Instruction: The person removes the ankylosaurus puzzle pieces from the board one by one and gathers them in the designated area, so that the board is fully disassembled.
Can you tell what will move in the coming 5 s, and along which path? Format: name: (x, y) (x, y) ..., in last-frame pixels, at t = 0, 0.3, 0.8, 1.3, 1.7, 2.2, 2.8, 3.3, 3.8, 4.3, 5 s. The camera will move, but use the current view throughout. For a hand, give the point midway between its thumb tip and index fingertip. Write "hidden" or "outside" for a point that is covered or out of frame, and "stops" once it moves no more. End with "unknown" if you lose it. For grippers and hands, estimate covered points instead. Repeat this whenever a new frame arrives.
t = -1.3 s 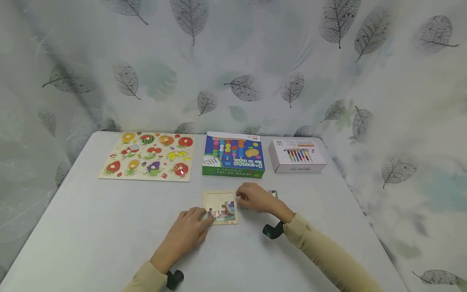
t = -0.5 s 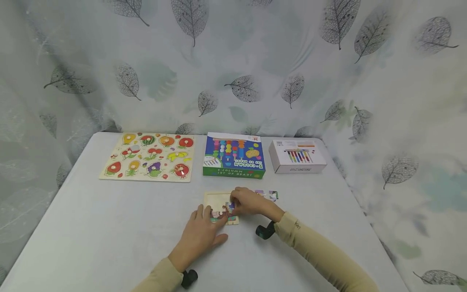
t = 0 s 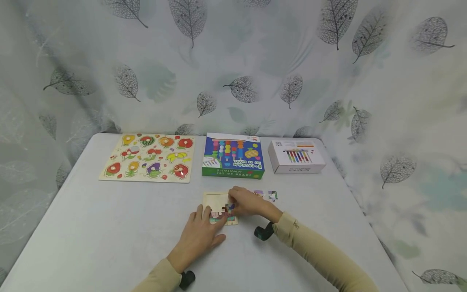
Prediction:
purple and brown jigsaw piece: (228, 208) (227, 209) (255, 197) (271, 204) (274, 207) stops
left hand: (227, 227) (227, 227) (227, 227) (228, 228) (227, 227) (227, 226) (214, 225) (207, 224) (211, 227) (215, 228) (216, 230)
right hand: (232, 210) (233, 208) (258, 198) (277, 201) (278, 204) (278, 203) (252, 199) (215, 215) (212, 214) (213, 213) (212, 210)

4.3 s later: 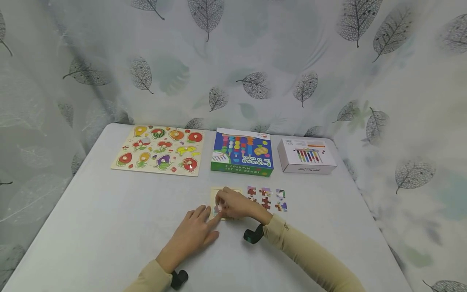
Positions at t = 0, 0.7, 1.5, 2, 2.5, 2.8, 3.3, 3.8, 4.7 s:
green and brown corner jigsaw piece: (218, 209) (218, 211) (259, 212) (254, 218) stops
right hand: (220, 209) (220, 206) (262, 207) (258, 214) (256, 212) (256, 212) (254, 201) (232, 208) (231, 212)

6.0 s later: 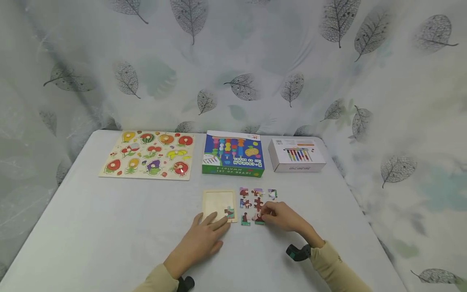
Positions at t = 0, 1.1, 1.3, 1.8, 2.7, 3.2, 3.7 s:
teal corner jigsaw piece: (230, 213) (230, 213) (230, 213) (229, 211) (229, 213) (270, 210) (278, 220)
left hand: (228, 233) (228, 234) (227, 234) (225, 233) (211, 224) stops
right hand: (263, 217) (262, 214) (251, 210) (229, 214) (229, 213) (270, 207) (280, 213)

